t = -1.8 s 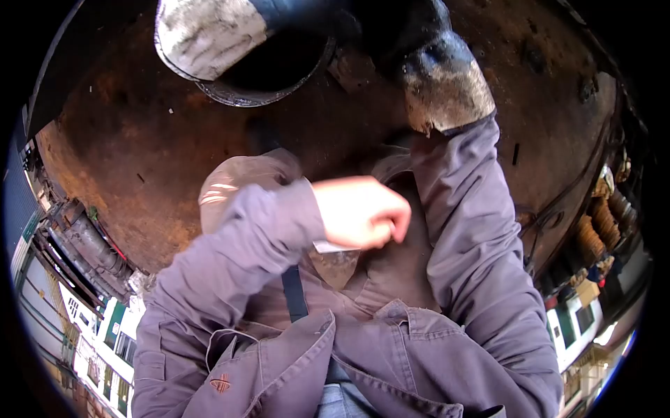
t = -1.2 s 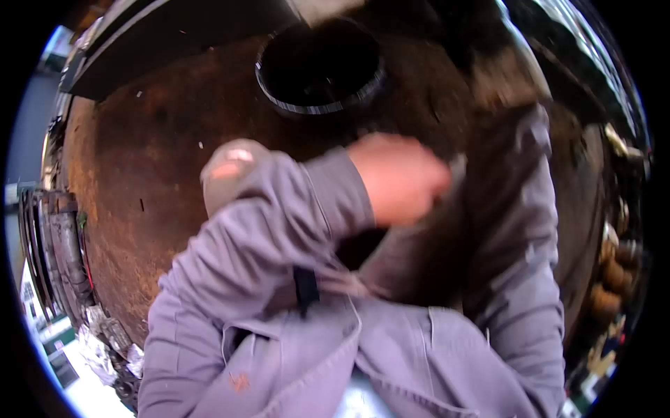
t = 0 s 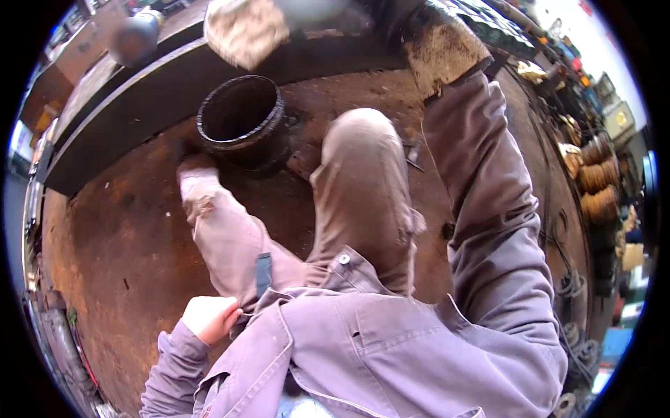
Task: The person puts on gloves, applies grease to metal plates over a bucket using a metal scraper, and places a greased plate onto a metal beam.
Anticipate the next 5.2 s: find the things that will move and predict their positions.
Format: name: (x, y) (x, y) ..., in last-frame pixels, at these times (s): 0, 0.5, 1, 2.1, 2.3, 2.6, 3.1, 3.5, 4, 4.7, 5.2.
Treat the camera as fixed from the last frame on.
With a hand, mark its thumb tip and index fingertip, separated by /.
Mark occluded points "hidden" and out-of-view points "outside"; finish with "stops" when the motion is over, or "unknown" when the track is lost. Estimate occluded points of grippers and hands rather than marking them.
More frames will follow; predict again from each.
flat metal scraper: (412, 154) hidden hidden (393, 87) outside (287, 43) hidden hidden hidden hidden hidden
square metal cover plate with round recess: (305, 162) (305, 162) (305, 162) (305, 162) (305, 162) (305, 162) hidden hidden hidden (294, 99) (200, 84)
left hand: (239, 314)/(231, 312) (230, 119)/(241, 103) (224, 27)/(241, 20) (250, 22)/(260, 26) (257, 22)/(276, 26) (235, 40)/(254, 39) (205, 57)/(226, 52) (214, 67)/(231, 64) (224, 71)/(235, 64) (226, 68)/(239, 67) (216, 103)/(215, 94)

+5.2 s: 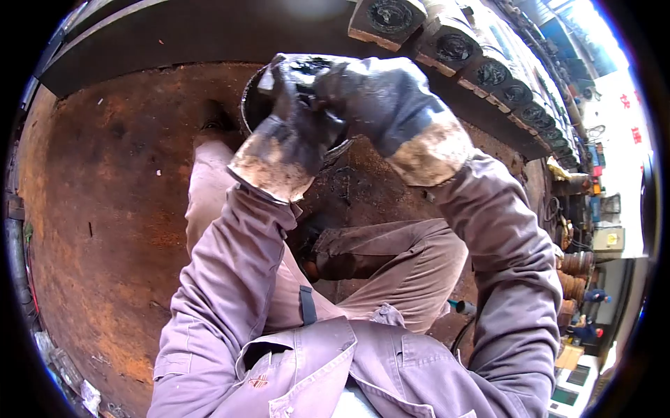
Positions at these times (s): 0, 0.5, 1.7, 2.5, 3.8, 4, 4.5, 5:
flat metal scraper: hidden (327, 97) (290, 134) (305, 126) (318, 127) (310, 129) (307, 118) (334, 71)
square metal cover plate with round recess: (306, 75) (235, 90) (254, 107) (263, 113) (256, 115) (251, 111) (253, 112) (267, 121)
left hand: (320, 124)/(324, 109) (213, 118)/(213, 123) (233, 113)/(237, 117) (241, 133)/(239, 132) (238, 134)/(234, 135) (236, 135)/(233, 135) (243, 143)/(236, 137) (247, 143)/(241, 143)
right hand: (353, 110)/(346, 90) (386, 69)/(375, 66) (328, 169)/(319, 165) (315, 156)/(301, 143) (360, 122)/(354, 109) (343, 130)/(339, 118) (332, 131)/(329, 124) (367, 94)/(364, 88)

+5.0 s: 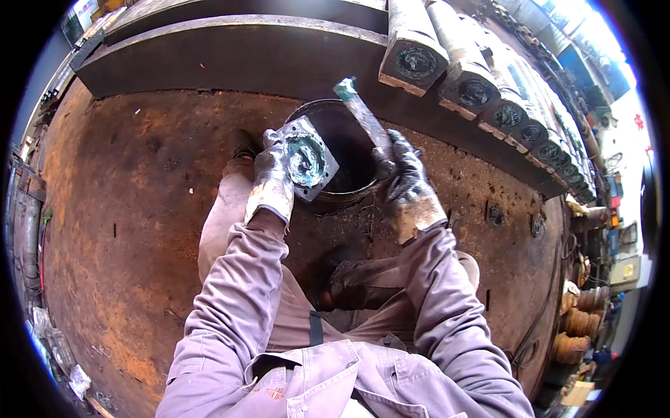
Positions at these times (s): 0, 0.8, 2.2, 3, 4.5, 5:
flat metal scraper: (365, 118) (370, 187) (337, 159) (337, 142) (406, 159) (321, 147)
square metal cover plate with round recess: (305, 159) (292, 152) (296, 154) (310, 169) (296, 162) (298, 160)
left hand: (285, 177)/(278, 176) (252, 146)/(273, 142) (267, 155)/(267, 156) (289, 151)/(287, 159) (272, 134)/(277, 151) (275, 160)/(271, 161)
right hand: (394, 141)/(391, 135) (392, 221)/(385, 209) (368, 160)/(362, 154) (366, 118)/(355, 105) (430, 193)/(423, 187) (360, 163)/(349, 163)

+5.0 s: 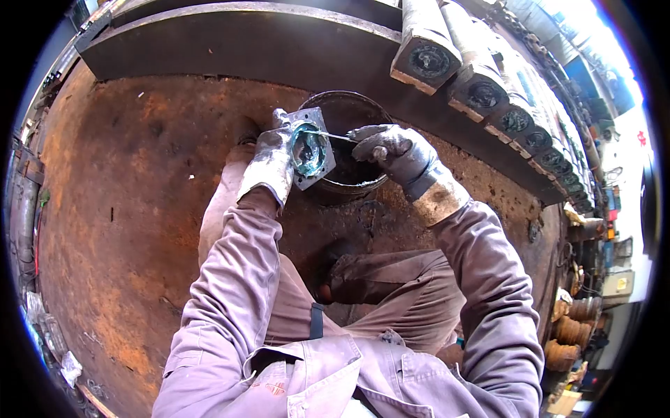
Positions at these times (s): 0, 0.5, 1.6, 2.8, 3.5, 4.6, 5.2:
flat metal scraper: (335, 136) (342, 162) (351, 159) (375, 186) (394, 167) hidden (386, 101)
square metal cover plate with round recess: (308, 148) (309, 149) (318, 146) (298, 146) (292, 143) (329, 120) (328, 141)
left hand: (284, 147)/(279, 148) (289, 154)/(281, 157) (291, 167)/(292, 159) (273, 135)/(282, 138) (249, 135)/(279, 130) (257, 133)/(288, 124) (272, 127)/(302, 125)
right hand: (373, 154)/(362, 154) (377, 184)/(372, 172) (389, 157)/(382, 149) (388, 219)/(387, 208) (424, 180)/(424, 171) (388, 121)/(369, 122) (422, 108)/(417, 98)

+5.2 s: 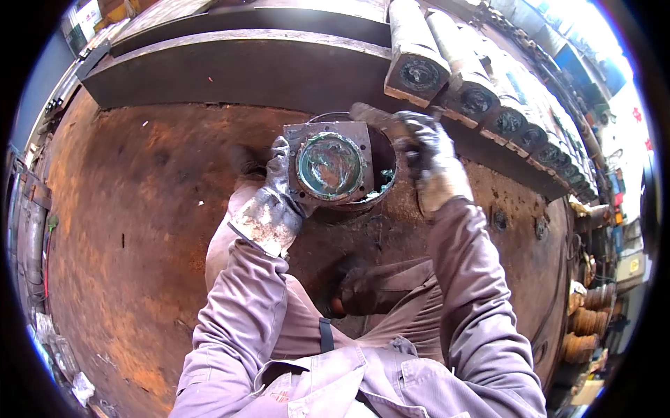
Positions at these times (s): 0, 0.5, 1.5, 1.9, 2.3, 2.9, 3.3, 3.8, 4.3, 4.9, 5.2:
flat metal scraper: (379, 120) (373, 144) (367, 155) (365, 153) (363, 157) (350, 190) (414, 143) (419, 184) (366, 150) (339, 182) (330, 206)
square metal cover plate with round recess: (329, 163) (327, 170) (331, 175) (333, 177) (336, 180) (342, 189) (312, 174) (302, 166) stops
left hand: (275, 154)/(303, 150) (292, 182)/(278, 168) (296, 186)/(292, 179) (279, 198)/(273, 195) (295, 187)/(290, 185) (304, 179)/(318, 174) (274, 171)/(283, 165) (271, 158)/(283, 155) (275, 170)/(274, 168) (276, 189)/(269, 184) (277, 191)/(273, 186)
right hand: (413, 124)/(407, 114) (416, 146)/(408, 136) (409, 151)/(400, 147) (398, 145)/(389, 143) (401, 146)/(393, 139) (373, 167)/(361, 164) (453, 166)/(445, 146) (448, 206)/(443, 200) (405, 167)/(396, 166) (367, 207)/(361, 202) (370, 221)/(362, 216)

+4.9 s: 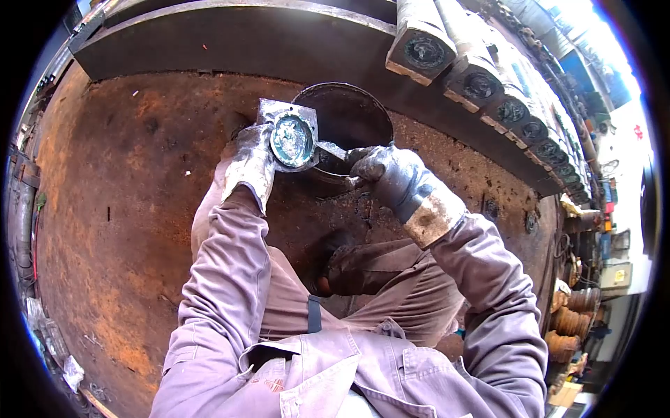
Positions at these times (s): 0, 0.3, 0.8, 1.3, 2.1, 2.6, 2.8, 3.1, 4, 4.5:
flat metal scraper: (335, 152) (324, 175) (330, 132) (338, 165) (340, 146) (339, 145) (332, 130) (326, 119) (341, 147) (405, 135)
square metal cover plate with round recess: (290, 137) (291, 136) (294, 136) (296, 137) (298, 137) (299, 136) (301, 136) (313, 136) (315, 139) (303, 135)
left hand: (266, 157)/(260, 151) (268, 159)/(264, 154) (268, 163)/(266, 157) (272, 163)/(267, 158) (273, 167)/(268, 162) (263, 157)/(261, 156) (262, 155)/(260, 154) (267, 154)/(263, 152) (274, 160)/(273, 157) (268, 157)/(269, 147)
right hand: (363, 180)/(357, 174) (366, 194)/(358, 188) (368, 153)/(360, 148) (371, 181)/(369, 172) (376, 170)/(372, 157) (371, 149)/(365, 140) (375, 129)/(366, 122) (365, 90)/(353, 77) (393, 147)/(383, 134) (435, 157)/(433, 149)

